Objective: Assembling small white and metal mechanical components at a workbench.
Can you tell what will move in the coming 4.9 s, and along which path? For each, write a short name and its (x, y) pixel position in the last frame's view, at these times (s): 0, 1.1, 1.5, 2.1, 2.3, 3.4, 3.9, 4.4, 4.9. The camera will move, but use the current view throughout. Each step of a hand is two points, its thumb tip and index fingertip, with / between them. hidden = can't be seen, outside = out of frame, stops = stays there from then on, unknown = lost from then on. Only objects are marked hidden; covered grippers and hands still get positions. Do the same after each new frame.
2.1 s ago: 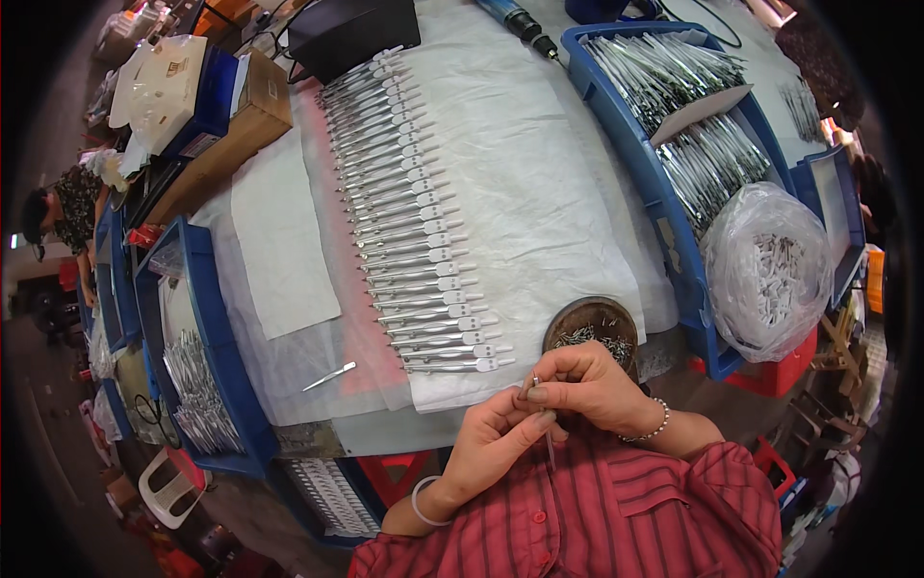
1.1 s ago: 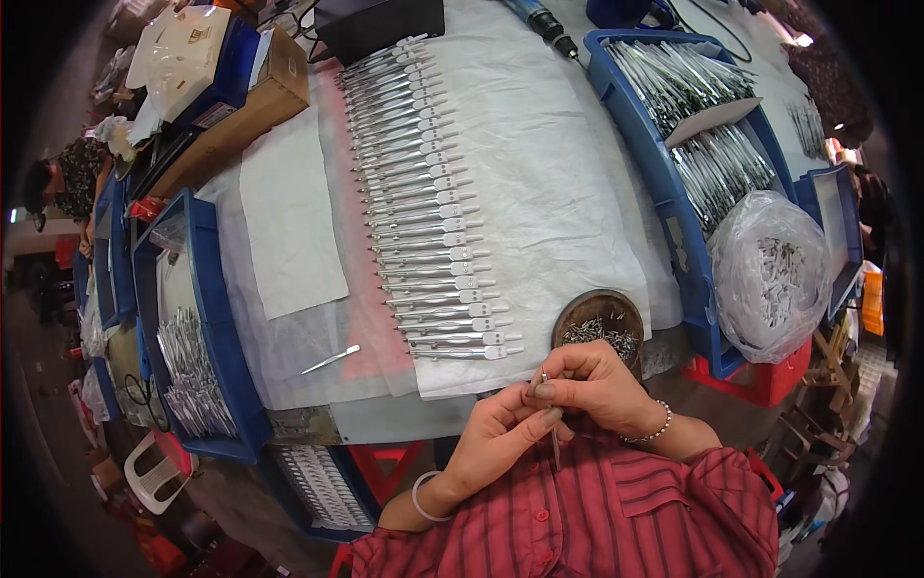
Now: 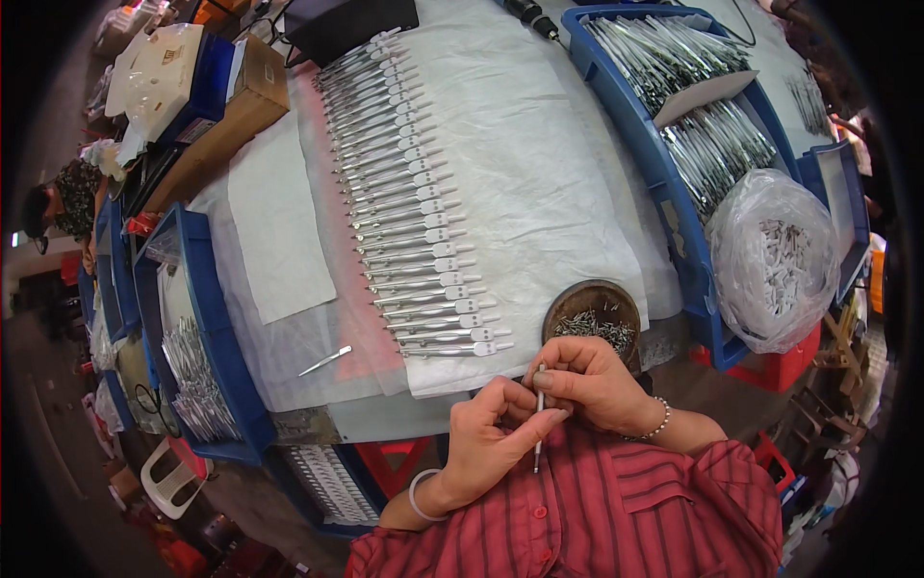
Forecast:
metal compass leg with needle tip: (540, 416) (540, 427) (541, 433) (538, 438) (555, 431) (595, 388) (585, 397) (581, 400) (578, 408)
left hand: (556, 414)/(536, 409) (540, 425)/(549, 415) (540, 427)/(549, 419) (539, 430)/(547, 422) (553, 429)/(563, 419) (588, 389)/(596, 378) (581, 392)/(586, 389) (578, 393)/(588, 382) (578, 403)/(587, 393)
right hand: (540, 373)/(533, 380) (530, 398)/(539, 394) (527, 402)/(538, 401) (524, 406)/(533, 402) (551, 403)/(555, 399) (596, 356)/(594, 354) (584, 361)/(582, 361) (581, 362)/(580, 363) (580, 373)/(578, 372)

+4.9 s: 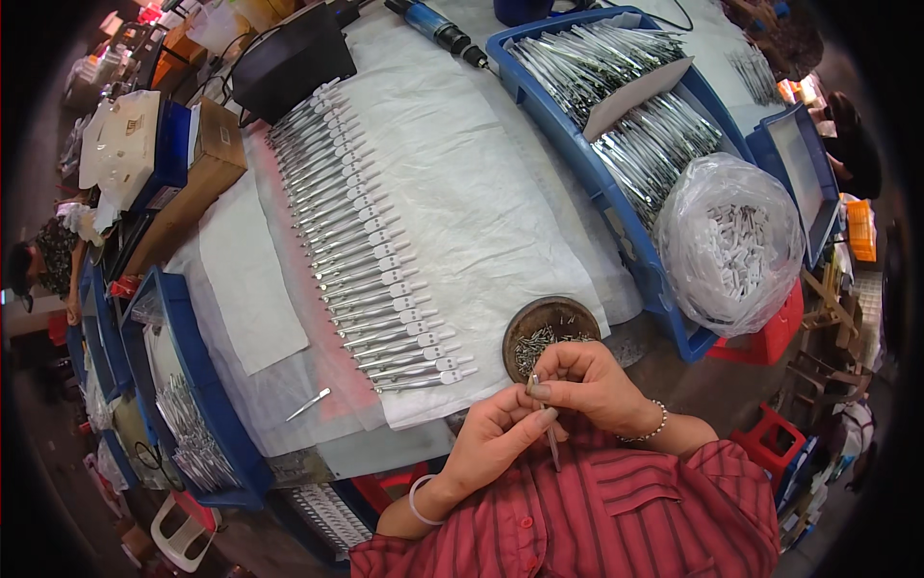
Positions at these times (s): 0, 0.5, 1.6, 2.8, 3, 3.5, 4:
metal compass leg with needle tip: (546, 420) (543, 433) (463, 468) (477, 459) stops
left hand: (545, 416)/(554, 405) (540, 425)/(549, 413) (465, 465)/(452, 425) (478, 458)/(471, 417) (476, 457)/(471, 415) (478, 459)/(457, 407) (477, 455)/(460, 403)
right hand: (540, 388)/(540, 388) (534, 402)/(534, 401) (439, 446)/(424, 427) (457, 437)/(443, 422) (457, 433)/(442, 419) (453, 437)/(434, 413) (456, 430)/(439, 410)

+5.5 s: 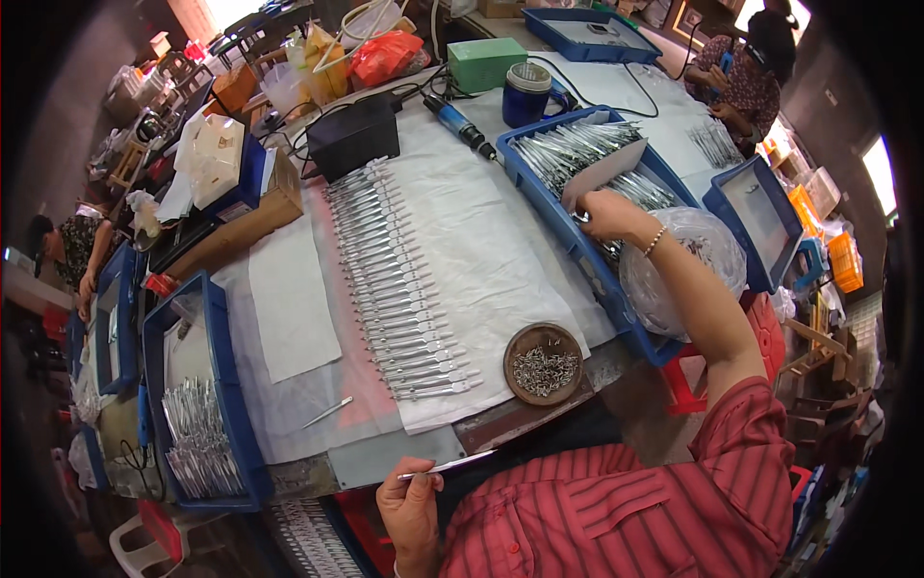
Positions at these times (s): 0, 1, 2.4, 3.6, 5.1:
metal compass leg with needle tip: (449, 465) (468, 478) (508, 493) (540, 484) (538, 480)
metal compass leg with lead holder: (582, 217) (569, 367) (520, 480) (544, 481) (543, 477)
left hand: (422, 473)/(427, 463) (443, 471)/(460, 461) (517, 493)/(512, 487) (540, 462)/(543, 461) (555, 459)/(546, 461)
right hand: (594, 224)/(588, 218) (570, 351)/(557, 358) (521, 485)/(520, 478) (530, 442)/(542, 448) (548, 435)/(557, 444)

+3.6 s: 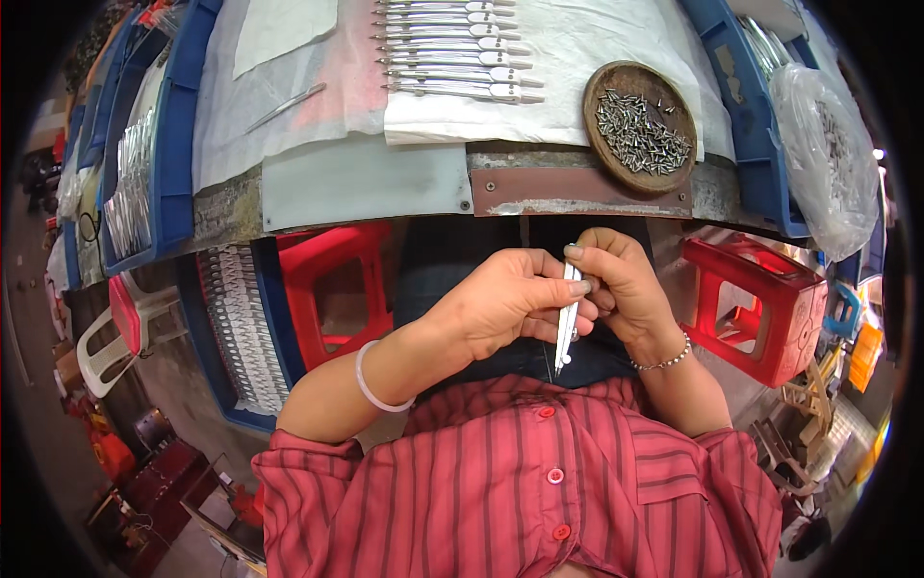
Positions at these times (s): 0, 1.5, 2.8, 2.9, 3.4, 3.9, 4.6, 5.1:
metal compass leg with needle tip: (563, 321) (567, 312) (594, 319) (587, 322) (546, 329) (555, 331) stops
metal compass leg with lead holder: (572, 318) (576, 309) (600, 323) (593, 326) (551, 332) (560, 334) stops
left hand: (581, 282)/(583, 285) (612, 284)/(593, 285) (624, 271)/(632, 310) (611, 281)/(619, 319) (564, 286)/(572, 325) (571, 291)/(583, 327) (575, 294)/(585, 332) (576, 302)/(581, 332)
right hand: (575, 246)/(587, 263) (609, 244)/(615, 266) (685, 289)/(682, 267) (772, 256)/(772, 236) (849, 212)/(851, 200) (842, 202)/(844, 186) (839, 145)/(833, 118) (811, 115)/(812, 106)

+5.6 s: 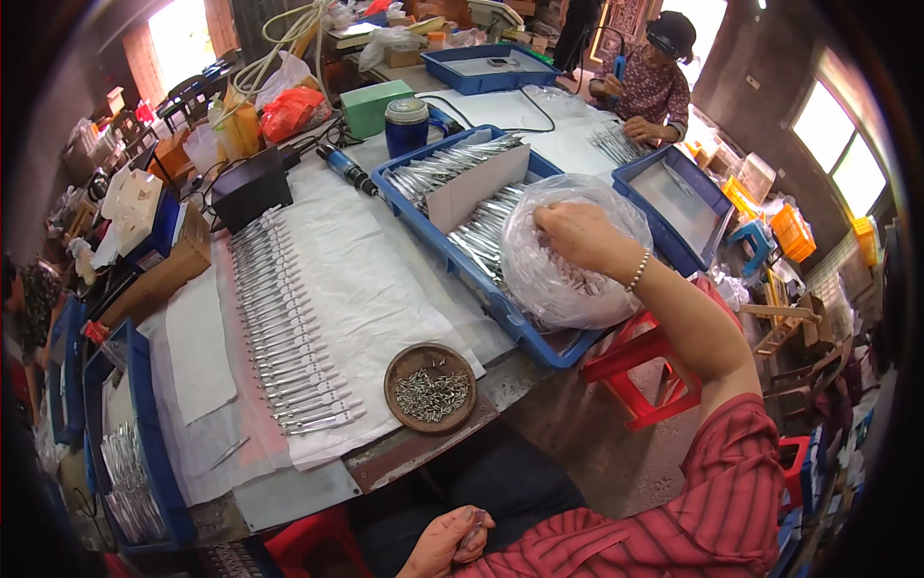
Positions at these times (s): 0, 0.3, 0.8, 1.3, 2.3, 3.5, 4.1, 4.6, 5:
metal compass leg with needle tip: (471, 535) (464, 532) (441, 520) (442, 529) (444, 545) (442, 538) (422, 524) stops
metal compass leg with lead holder: (475, 535) (469, 532) (447, 518) (447, 527) (447, 544) (446, 537) (427, 523) stops
white plastic compass head: hidden hidden (467, 494) (460, 513) (439, 525) (429, 510) (419, 492) stops
left hand: (471, 511)/(489, 525) (464, 509)/(484, 520) (463, 521)/(444, 506) (459, 523)/(441, 507) (428, 519)/(460, 528) (418, 510)/(446, 513) (403, 494)/(431, 499) unknown
right hand: (555, 233)/(552, 224) (589, 237)/(579, 224) (490, 494)/(463, 480) (478, 512)/(449, 503) (409, 458)/(404, 476) (380, 447)/(377, 463) (454, 391)/(444, 371) (435, 391)/(436, 382) (439, 400)/(437, 392)

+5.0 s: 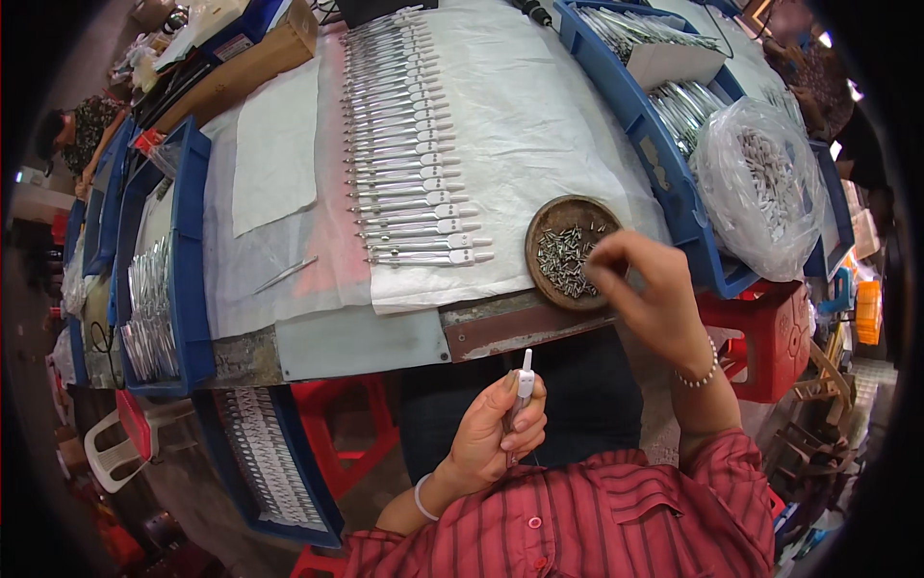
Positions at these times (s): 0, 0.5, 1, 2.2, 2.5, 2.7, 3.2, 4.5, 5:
metal compass leg with needle tip: (515, 416) (522, 418) hidden (518, 430) (518, 429) (517, 424) (524, 426) (529, 446) (536, 458)
metal compass leg with lead holder: (521, 416) (526, 418) hidden (524, 430) (524, 429) (522, 424) (528, 426) (534, 446) (540, 458)
white plastic compass head: (525, 379) (533, 378) (532, 388) (530, 395) (531, 394) (528, 388) (533, 390) (542, 407) (553, 418)
small metal screw: (586, 272) (538, 397) hidden hidden hidden hidden hidden hidden hidden
small metal screw: hidden hidden hidden hidden (591, 249) (573, 351) (541, 397) hidden hidden
left hand: (505, 378)/(538, 392) (510, 374)/(538, 389) (515, 396)/(537, 400) (511, 393)/(543, 407) (508, 391)/(545, 406) (506, 385)/(542, 396) (513, 388)/(538, 398) (520, 402)/(552, 414) (541, 413)/(567, 429)
right hand: (596, 274)/(599, 263) (548, 402)/(553, 390) (537, 407)/(538, 375) (601, 259)/(604, 251) (605, 252)/(608, 248) (586, 348)/(592, 335) (553, 402)/(565, 392) (545, 409)/(528, 397) (555, 312)/(546, 346)

